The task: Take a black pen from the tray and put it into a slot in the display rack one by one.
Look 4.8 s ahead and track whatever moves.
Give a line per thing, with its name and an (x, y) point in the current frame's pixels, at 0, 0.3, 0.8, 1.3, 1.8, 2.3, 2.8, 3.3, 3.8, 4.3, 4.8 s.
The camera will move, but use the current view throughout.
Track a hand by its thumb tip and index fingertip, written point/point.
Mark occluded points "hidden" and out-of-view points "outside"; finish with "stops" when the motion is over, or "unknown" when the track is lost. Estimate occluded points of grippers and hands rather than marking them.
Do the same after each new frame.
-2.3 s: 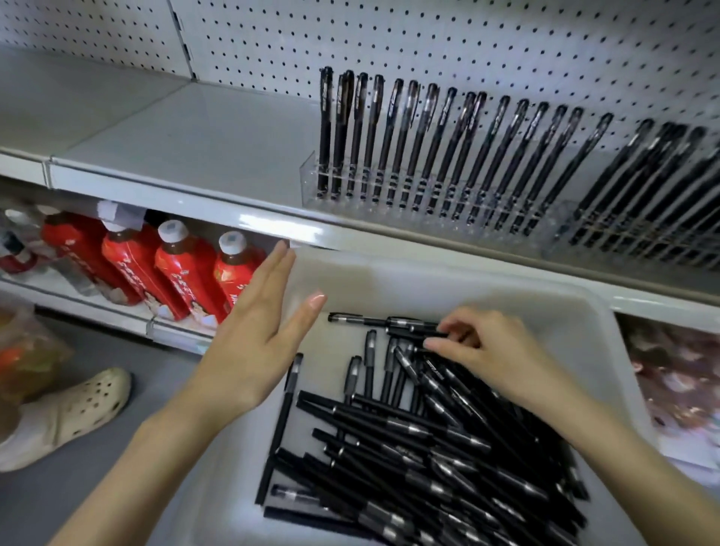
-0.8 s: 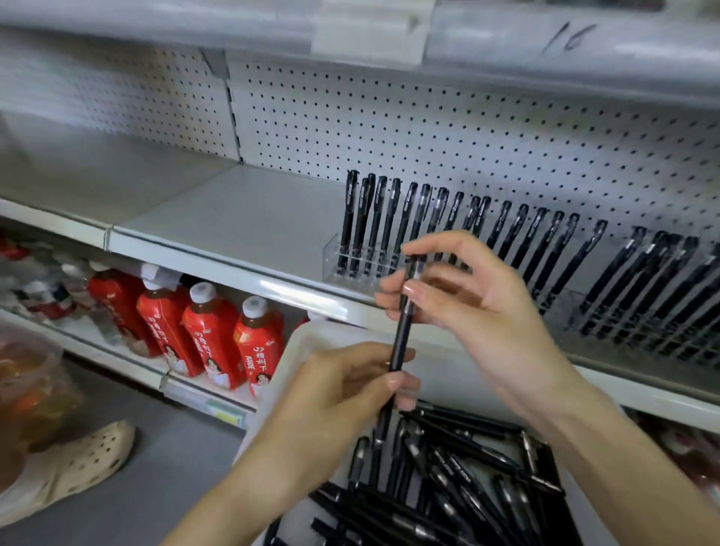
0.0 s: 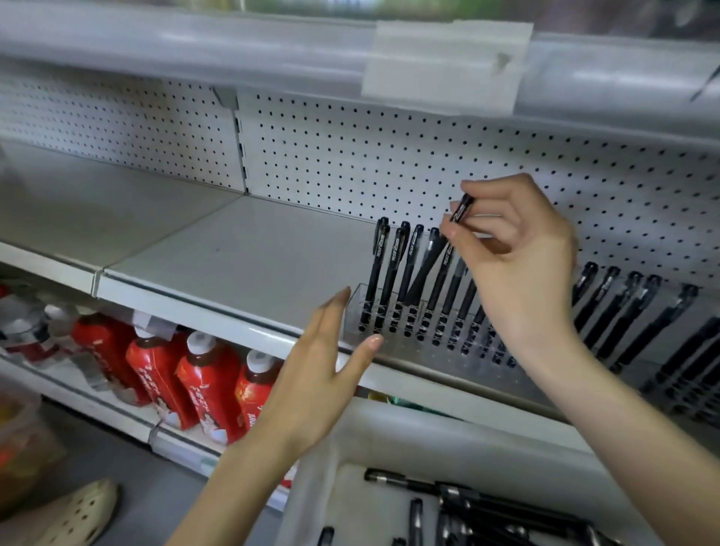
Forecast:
black pen: (438, 250) (413, 270) (406, 286) stops
black pen: hidden hidden hidden hidden outside outside outside (446, 399) (470, 253) (427, 279) (423, 287)
left hand: (382, 337)/(354, 277) (377, 336)/(347, 277) (374, 339)/(345, 282) outside/(312, 423) outside/(331, 499) outside/(336, 502) outside/(341, 461) (436, 492)/(455, 487) (390, 343)/(346, 279) (381, 345)/(348, 289) (362, 348)/(335, 296)
right hand: (442, 222)/(465, 191) (416, 239)/(426, 216) (407, 252)/(416, 224) (466, 475)/(465, 448) outside outside outside/(506, 545) (455, 378)/(484, 316) (466, 221)/(533, 185) (420, 257)/(443, 232) (423, 265)/(444, 228)

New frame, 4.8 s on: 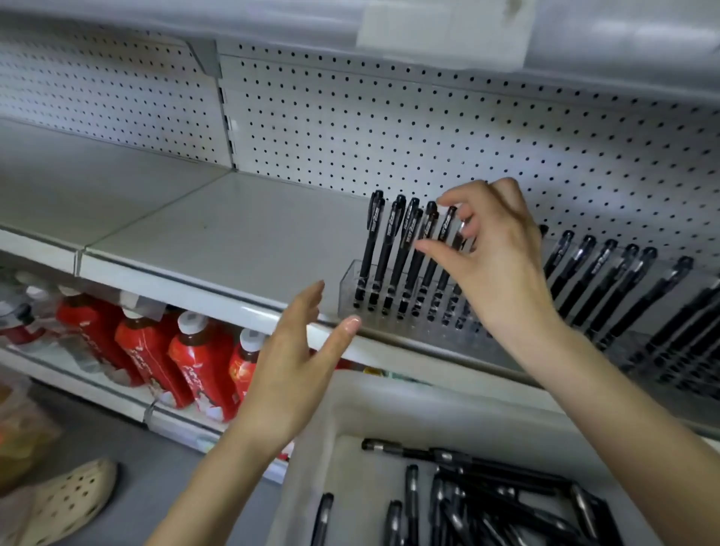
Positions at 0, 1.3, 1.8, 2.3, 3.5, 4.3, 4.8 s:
black pen: hidden (546, 516) (556, 512) (489, 425) (437, 260) (433, 266) (433, 266)
left hand: (357, 324)/(329, 272) (349, 517)/(340, 456) (394, 522)/(351, 406) (448, 501)/(453, 482) (353, 270)/(348, 255) (341, 460)/(345, 399) (383, 518)/(342, 409)
right hand: (419, 239)/(441, 201) outside outside (547, 481)/(552, 445) (446, 224)/(464, 204) (479, 469)/(502, 436) (546, 527)/outside

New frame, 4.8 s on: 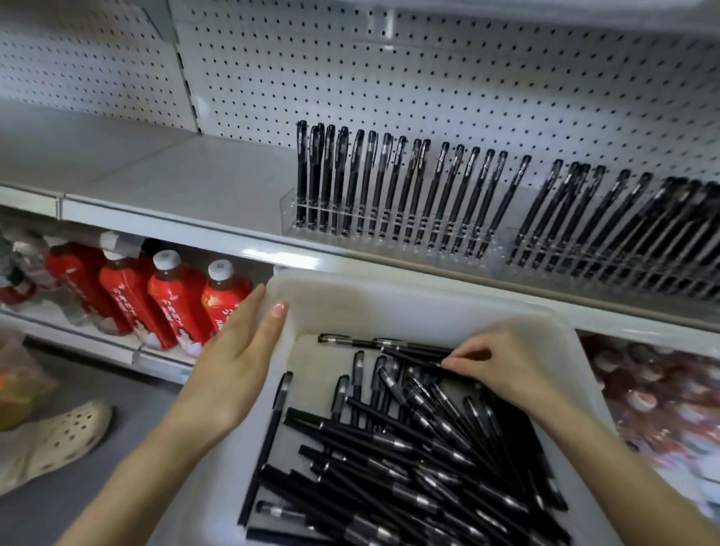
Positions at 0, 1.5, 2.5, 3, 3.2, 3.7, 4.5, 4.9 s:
black pen: (444, 366) (385, 239) (376, 181) (374, 188) (372, 189) (366, 193) stops
left hand: (280, 301)/(268, 267) (355, 252)/(361, 242) (290, 192)/(281, 183) (292, 185)/(283, 178) (296, 180)/(286, 173) (295, 173)/(279, 164) (301, 289)/(275, 270) (309, 289)/(281, 273)
right hand: (437, 366)/(445, 371) (374, 222)/(379, 203) (364, 159)/(378, 121) (366, 164)/(382, 127) (367, 166)/(381, 125) (369, 184)/(380, 132) (409, 397)/(430, 379) (420, 405)/(438, 401)

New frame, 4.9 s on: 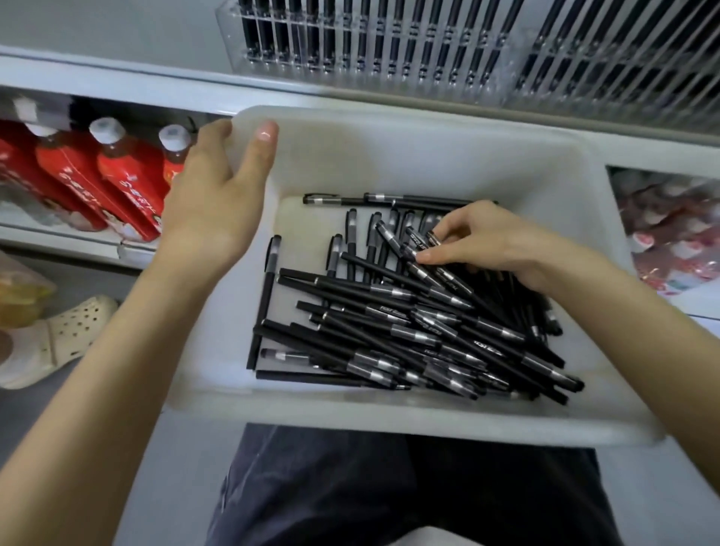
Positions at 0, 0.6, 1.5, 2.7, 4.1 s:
black pen: (472, 276) (421, 110) outside outside outside
left hand: (263, 113)/(231, 108) (207, 23)/(213, 57) outside outside (232, 156)/(220, 139)
right hand: (411, 255)/(430, 252) (385, 53)/outside outside outside (397, 207)/(399, 190)

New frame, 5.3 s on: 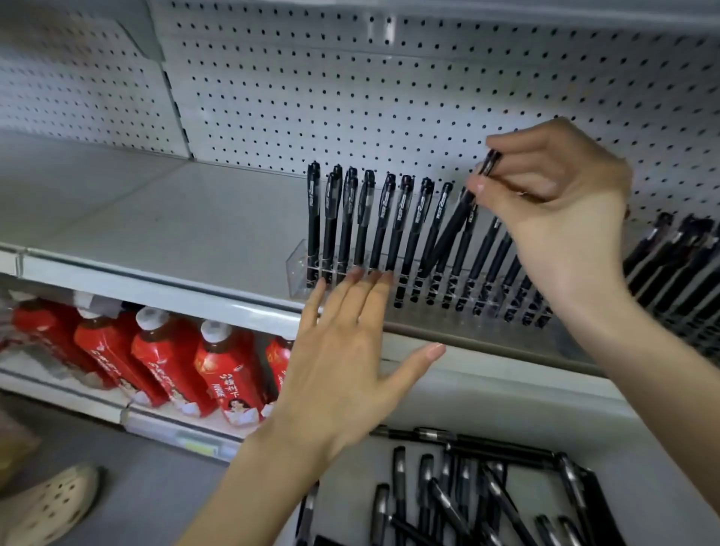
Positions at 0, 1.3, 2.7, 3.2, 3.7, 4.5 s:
black pen: (458, 216) (431, 246) stops
black pen: hidden outside (565, 315) (499, 216) (460, 241) (450, 249)
left hand: (441, 337)/(396, 267) outside/(310, 422) (487, 391)/(433, 284) (467, 326)/(428, 256) (467, 335)/(424, 259) (463, 349)/(418, 261)
right hand: (466, 173)/(488, 147) (502, 523)/(501, 497) (568, 279)/(609, 195) (500, 179)/(553, 140) (450, 221)/(475, 176) (467, 249)/(489, 188)

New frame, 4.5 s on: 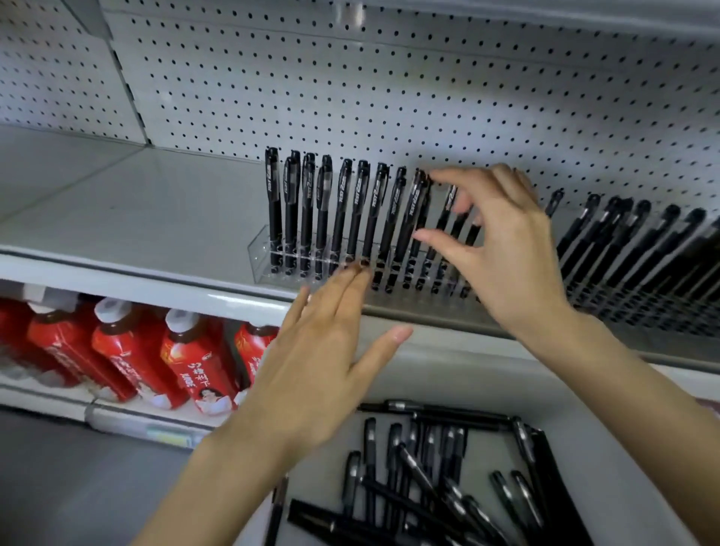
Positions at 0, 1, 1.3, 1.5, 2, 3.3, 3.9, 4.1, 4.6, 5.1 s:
black pen: hidden outside outside outside (508, 324) (423, 238) (433, 255) stops
left hand: (409, 321)/(372, 242) (286, 474)/(263, 413) (289, 474)/(266, 417) (291, 476)/(270, 419) (409, 374)/(358, 282) (412, 316)/(385, 254) (348, 477)/(314, 366) (336, 527)/(291, 395) outside/(290, 409) outside/(293, 413)
right hand: (419, 231)/(438, 173) outside/(482, 531) (470, 543)/(483, 524) (478, 517)/(482, 495) (525, 258)/(550, 231) (425, 203)/(441, 184) (492, 371)/(503, 371) (479, 476)/(493, 475) (456, 536)/(466, 516) (461, 533)/(466, 511)

